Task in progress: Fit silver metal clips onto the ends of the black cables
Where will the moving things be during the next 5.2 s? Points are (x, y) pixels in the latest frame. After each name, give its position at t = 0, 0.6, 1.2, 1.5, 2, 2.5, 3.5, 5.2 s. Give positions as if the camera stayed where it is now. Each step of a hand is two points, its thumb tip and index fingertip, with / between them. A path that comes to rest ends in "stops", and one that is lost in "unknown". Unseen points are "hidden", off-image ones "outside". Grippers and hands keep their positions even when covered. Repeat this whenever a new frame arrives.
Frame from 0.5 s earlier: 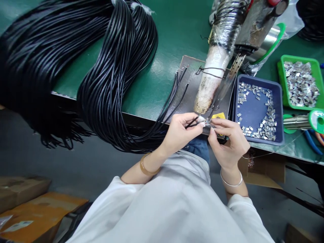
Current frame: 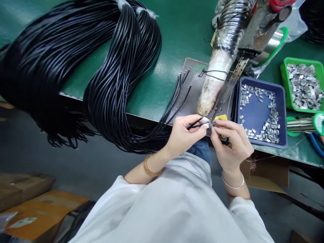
black cable: (196, 126) (197, 126) (197, 127) (197, 126) (198, 127) (197, 131) (196, 135) (197, 130)
silver metal clip: (211, 124) (211, 124) (211, 124) (211, 124) (212, 124) (213, 126) (210, 131) (212, 126)
left hand: (207, 126)/(207, 130) (208, 126)/(207, 131) (210, 127)/(209, 128) (209, 127)/(209, 127) (210, 128)/(211, 128) (210, 132)/(211, 131) (205, 135)/(208, 134) (210, 127)/(210, 131)
right hand: (214, 129)/(214, 131) (214, 128)/(213, 129) (214, 131)/(215, 133) (214, 130)/(215, 132) (214, 128)/(214, 128) (220, 132)/(221, 134) (209, 133)/(210, 133) (217, 132)/(219, 134)

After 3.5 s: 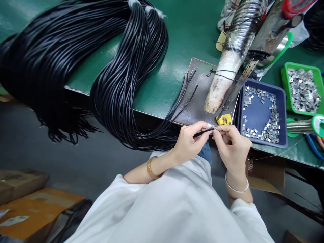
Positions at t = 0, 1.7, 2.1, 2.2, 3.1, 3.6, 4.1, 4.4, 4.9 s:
black cable: hidden hidden (195, 140) (182, 119) (202, 129) (203, 135) (202, 128) (202, 126) (203, 122)
silver metal clip: hidden hidden hidden hidden (232, 129) (219, 132) (219, 128) (218, 125) (218, 122)
thin solder wire: hidden (232, 109) (262, 105) (259, 109) (242, 110) (230, 110) hidden hidden hidden
left hand: (211, 133)/(213, 132) (216, 126)/(215, 129) (207, 135)/(209, 145) (200, 119)/(201, 127) (217, 132)/(214, 131) (221, 135)/(216, 136) (218, 129)/(216, 131) (217, 127)/(216, 128) (217, 123)/(216, 124)
right hand: (214, 132)/(215, 132) (223, 131)/(225, 132) (265, 130)/(271, 129) (255, 127)/(259, 128) (235, 132)/(239, 135) (220, 133)/(220, 133) (223, 135)/(226, 135) (221, 132)/(222, 134) (220, 128)/(221, 128)

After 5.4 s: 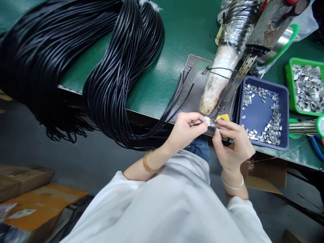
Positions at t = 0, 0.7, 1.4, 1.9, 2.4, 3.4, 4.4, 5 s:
black cable: (197, 124) (198, 123) (203, 133) (197, 129) (198, 126) (197, 131) (196, 131) (198, 124)
silver metal clip: (213, 124) (213, 122) (218, 131) (215, 128) (214, 124) (214, 128) (213, 126) (214, 123)
left hand: (212, 125)/(210, 126) (211, 126)/(212, 127) (210, 135)/(211, 133) (212, 132)/(213, 131) (211, 125)/(208, 129) (211, 131)/(214, 133) (207, 130)/(209, 131) (211, 124)/(212, 126)
right hand: (216, 130)/(217, 133) (215, 129)/(215, 129) (222, 129)/(225, 131) (238, 137)/(249, 132) (215, 128)/(216, 130) (213, 134)/(214, 132) (241, 138)/(251, 131) (217, 129)/(219, 130)

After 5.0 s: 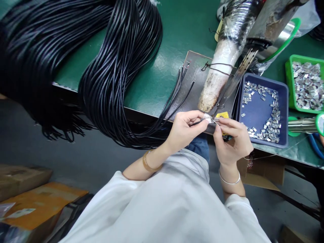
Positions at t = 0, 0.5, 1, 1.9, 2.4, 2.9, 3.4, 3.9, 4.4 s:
black cable: (185, 99) (185, 99) (185, 99) (201, 128) (198, 132) (197, 131) (206, 126) (199, 134) (195, 130)
silver metal clip: hidden hidden hidden (231, 135) (214, 131) (214, 128) (212, 124) (215, 133) (214, 129)
thin solder wire: (234, 107) (232, 105) (263, 101) (239, 106) (225, 109) hidden hidden hidden hidden
left hand: (211, 122)/(211, 124) (209, 123)/(207, 126) (201, 133)/(203, 127) (213, 131)/(216, 129) (214, 135)/(213, 137) (211, 132)/(211, 131) (207, 132)/(210, 132) (214, 135)/(213, 136) (211, 131)/(212, 132)
right hand: (216, 127)/(218, 128) (214, 130)/(215, 133) (256, 128)/(262, 131) (236, 133)/(242, 139) (217, 131)/(216, 130) (216, 131)/(215, 128) (216, 133)/(211, 130) (219, 131)/(218, 131) (222, 136)/(224, 137)

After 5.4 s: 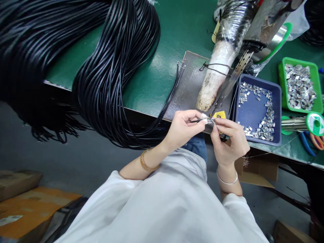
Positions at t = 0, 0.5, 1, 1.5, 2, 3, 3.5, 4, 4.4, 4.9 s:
black cable: (196, 122) (196, 119) (196, 121) (195, 122) (195, 123) (193, 129) (197, 132) (193, 130) (193, 123) (193, 125)
silver metal clip: (211, 120) (211, 119) (211, 121) (211, 121) (211, 120) (212, 127) (209, 126) (212, 127) (210, 120) (210, 123)
thin solder wire: hidden hidden hidden hidden hidden (239, 111) (230, 109) (233, 109) (227, 107) (227, 105)
left hand: (208, 123)/(208, 121) (209, 121)/(207, 121) (208, 122)/(207, 123) (208, 123)/(207, 125) (208, 124)/(208, 124) (209, 132)/(210, 131) (203, 131)/(210, 128) (208, 129)/(209, 128) (208, 123)/(209, 122) (208, 125)/(207, 124)
right hand: (214, 127)/(215, 128) (212, 126)/(214, 128) (211, 127)/(213, 128) (214, 127)/(214, 127) (212, 125)/(211, 124) (233, 137)/(231, 137) (208, 130)/(209, 130) (239, 134)/(250, 127) (212, 125)/(213, 127) (212, 130)/(214, 131)

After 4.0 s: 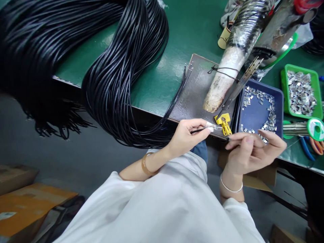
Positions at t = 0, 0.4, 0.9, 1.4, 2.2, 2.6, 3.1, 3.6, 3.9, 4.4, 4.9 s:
black cable: (198, 130) (199, 124) (199, 126) (199, 143) hidden hidden hidden hidden hidden hidden hidden
small bunch of black cables: (181, 89) (181, 89) (181, 89) (181, 89) (153, 88) (209, 170) (203, 125) (201, 131) (200, 132) (198, 130) (202, 131)
silver metal clip: (218, 128) (216, 121) (216, 124) (216, 147) hidden hidden hidden hidden hidden hidden hidden
silver metal clip: hidden hidden hidden hidden hidden hidden (254, 118) (216, 128) (216, 129) stops
thin solder wire: (239, 111) (233, 109) (233, 107) (244, 103) (257, 98) (257, 95) (245, 102) (228, 111) (226, 112) hidden hidden
left hand: (214, 130)/(215, 129) (215, 124)/(215, 124) (214, 126)/(213, 126) (206, 144)/(208, 141) (172, 120)/(174, 118) (223, 192)/(228, 185) (212, 131)/(210, 130) (218, 134)/(211, 134) (215, 133)/(208, 138) (215, 133)/(211, 137) (212, 134)/(211, 138)
right hand: (245, 136)/(257, 129) (218, 127)/(219, 128) (218, 131)/(220, 132) unknown

